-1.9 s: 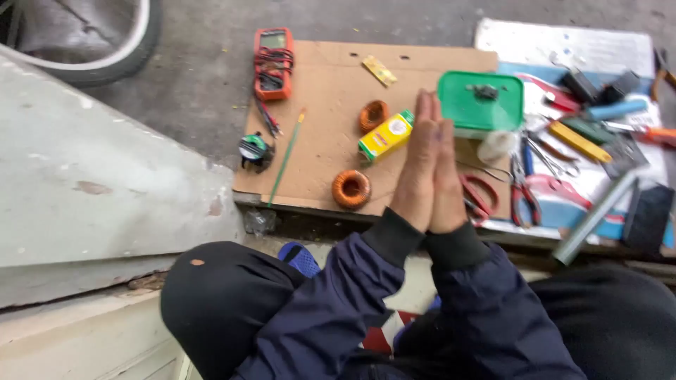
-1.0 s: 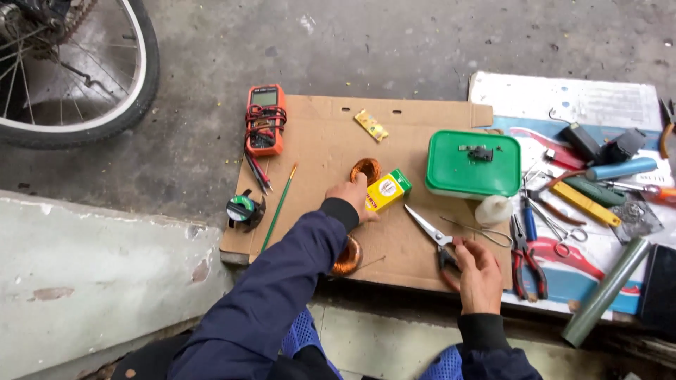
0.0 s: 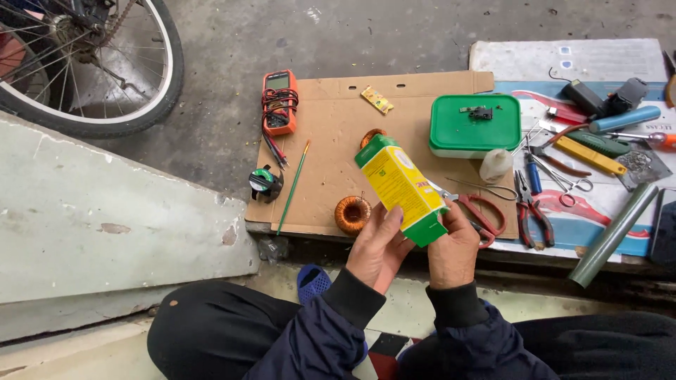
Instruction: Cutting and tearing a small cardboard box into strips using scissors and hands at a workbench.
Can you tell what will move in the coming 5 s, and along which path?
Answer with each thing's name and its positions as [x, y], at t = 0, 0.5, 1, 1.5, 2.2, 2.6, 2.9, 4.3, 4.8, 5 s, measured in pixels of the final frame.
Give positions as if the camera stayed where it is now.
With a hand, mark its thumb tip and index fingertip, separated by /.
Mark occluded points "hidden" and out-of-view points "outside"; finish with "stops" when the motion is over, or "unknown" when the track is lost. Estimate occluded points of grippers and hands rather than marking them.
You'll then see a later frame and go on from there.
yellow and green cardboard box: [402, 190] [402, 230] [370, 216] [348, 250] [357, 225] [357, 225] [343, 220] [395, 247] stops
left hand: [397, 207]/[398, 191] [407, 248]/[400, 213] [381, 194]/[357, 188] [354, 250]/[347, 236] [337, 226]/[356, 219] [370, 222]/[349, 201] [368, 225]/[338, 194] [418, 279]/[413, 220] stops
right hand: [431, 212]/[431, 200] [416, 235]/[429, 214] [408, 239]/[411, 225] [396, 277]/[388, 255] [393, 271]/[391, 250] [400, 275]/[395, 264] [426, 264]/[418, 235] [439, 253]/[426, 225] [442, 258]/[427, 235] [443, 257]/[429, 238]

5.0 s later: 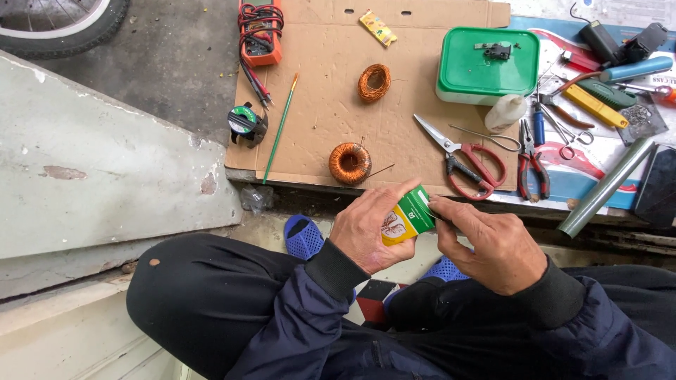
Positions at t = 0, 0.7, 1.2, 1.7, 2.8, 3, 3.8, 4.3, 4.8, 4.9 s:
yellow and green cardboard box: [406, 216] [411, 218] [414, 217] [413, 217] [396, 207] [397, 204] [407, 200] [406, 209] [413, 221] [410, 221]
left hand: [416, 239]/[418, 178] [421, 239]/[419, 179] [416, 237]/[423, 181] [414, 234]/[418, 190] [406, 223]/[419, 179] [408, 221]/[424, 179] [430, 229]/[413, 159] [426, 240]/[421, 176] [429, 247]/[430, 189] [424, 248]/[427, 192]
right hand: [445, 223]/[433, 202] [446, 208]/[439, 207] [445, 214]/[441, 204] [449, 215]/[432, 188] [433, 202]/[435, 185] [439, 199]/[439, 186] [445, 206]/[437, 178] [453, 214]/[440, 190] [451, 222]/[437, 195] [446, 224]/[435, 196]

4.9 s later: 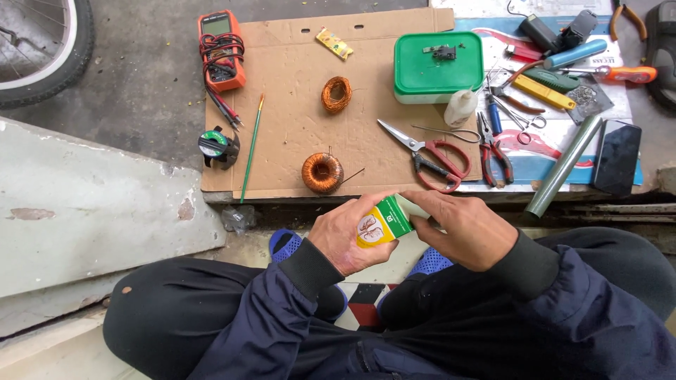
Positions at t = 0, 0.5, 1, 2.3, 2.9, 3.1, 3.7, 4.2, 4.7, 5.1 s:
yellow and green cardboard box: [382, 222] [383, 222] [389, 232] [384, 213] [361, 204] [358, 207] [367, 159] [359, 155] [381, 164] [380, 188]
left hand: [398, 246]/[394, 192] [399, 250]/[396, 190] [405, 261]/[402, 205] [406, 240]/[376, 195] [329, 198]/[335, 172] [321, 199]/[331, 170] [344, 195]/[355, 169] [349, 182]/[343, 157] [371, 201]/[358, 157] [371, 193]/[375, 174]
right hand: [416, 221]/[403, 195] [418, 218]/[405, 199] [427, 223]/[405, 200] [414, 183]/[427, 157] [405, 189]/[418, 165] [398, 207]/[408, 171] [394, 205]/[396, 180] [401, 206]/[397, 179] [402, 191]/[402, 162] [415, 195]/[404, 182]

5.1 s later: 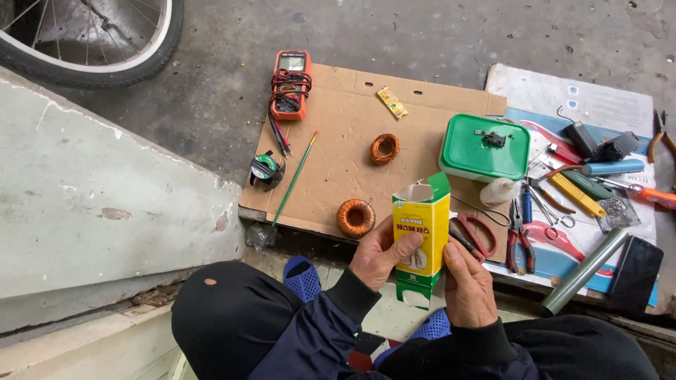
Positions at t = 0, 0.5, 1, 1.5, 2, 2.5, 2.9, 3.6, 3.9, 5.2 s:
yellow and green cardboard box: [419, 237] [423, 234] [433, 237] [428, 232] [440, 249] [420, 225] [398, 224] [384, 212] [397, 217] [397, 216]
red-handled scissors: [465, 229] [465, 229] [465, 229] [465, 229] [465, 229] [461, 215] [458, 218] [453, 234] [497, 283] [509, 275]
left hand: [415, 244]/[418, 224] [424, 258]/[415, 212] [425, 257]/[414, 218] [435, 261]/[414, 221] [419, 237]/[424, 231] [402, 201]/[432, 203] [407, 222]/[398, 211] [418, 237]/[381, 196] [410, 242]/[387, 191] [405, 237]/[391, 191]
right hand: [451, 252]/[439, 235] [443, 250]/[451, 214] [455, 250]/[451, 222] [439, 249]/[441, 246] [499, 189]/[464, 179] [475, 233]/[489, 211] [471, 231]/[483, 221] [455, 268]/[460, 248] [462, 309]/[501, 294] [483, 308]/[524, 269]

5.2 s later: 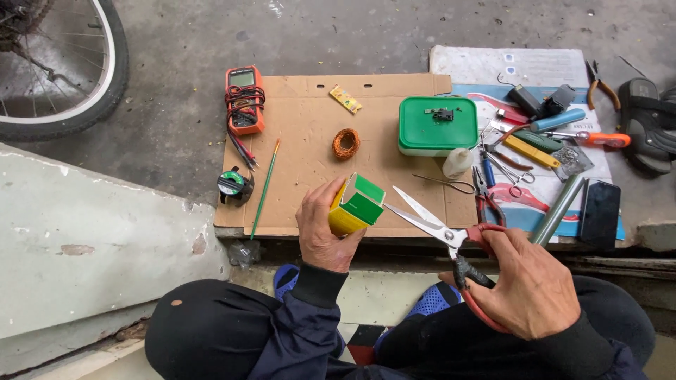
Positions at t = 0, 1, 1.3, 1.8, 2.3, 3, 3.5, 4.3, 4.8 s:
yellow and green cardboard box: [355, 206] [365, 210] [370, 214] [383, 222] [389, 233] [381, 237] [391, 251] [407, 234] [393, 226]
red-handled scissors: [456, 242] [482, 238] [473, 236] [461, 255] [456, 256] [479, 256] [483, 257] [490, 253] [474, 245]
left hand: [368, 225]/[342, 182] [371, 220]/[353, 186] [378, 228]/[358, 189] [397, 242]/[376, 195] [398, 254]/[385, 205] [383, 237]/[383, 204] [377, 242]/[390, 225] [424, 296]/[389, 203] [400, 256]/[385, 207]
right hand: [449, 280]/[481, 236] [479, 276]/[499, 232] [460, 274]/[489, 230] [445, 284]/[449, 272] [435, 291]/[459, 273] [464, 281]/[476, 254] [465, 292]/[477, 257] [468, 293]/[488, 272] [455, 284]/[483, 268]

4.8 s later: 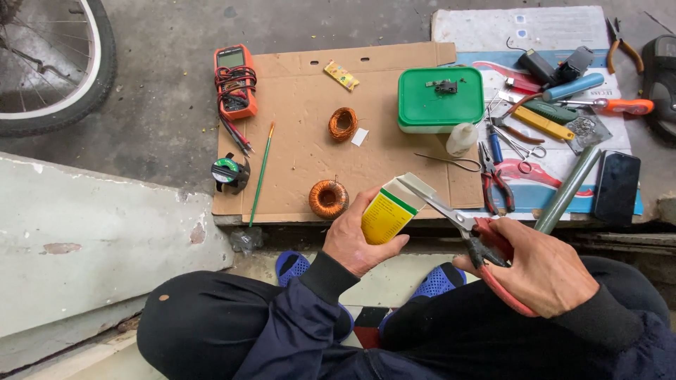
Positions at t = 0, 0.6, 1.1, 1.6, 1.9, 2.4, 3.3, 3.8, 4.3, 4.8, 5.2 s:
yellow and green cardboard box: [393, 210] [388, 202] [379, 192] [377, 203] [366, 187] [335, 158] [347, 229] [361, 230] [367, 235] [385, 197] [328, 155]
red-handled scissors: [471, 229] [474, 215] [463, 191] [464, 192] [466, 177] [464, 220] [456, 208] [466, 202] [463, 202] [475, 188] [465, 244]
left hand: [401, 240]/[384, 191] [393, 225]/[394, 183] [381, 203]/[387, 171] [375, 215]/[391, 178] [364, 177]/[379, 159] [304, 152]/[324, 139] [369, 255]/[340, 189] [374, 246]/[334, 186] [377, 255]/[349, 193] [338, 225]/[325, 182] [309, 166]/[318, 148]
right hand: [459, 268]/[489, 250] [460, 243]/[488, 232] [457, 216]/[475, 202] [462, 224]/[482, 204] [457, 209]/[488, 203] [431, 253]/[430, 251] [390, 251]/[398, 204] [417, 250]/[410, 209] [414, 247]/[418, 203] [426, 222]/[443, 204] [453, 284]/[438, 243]

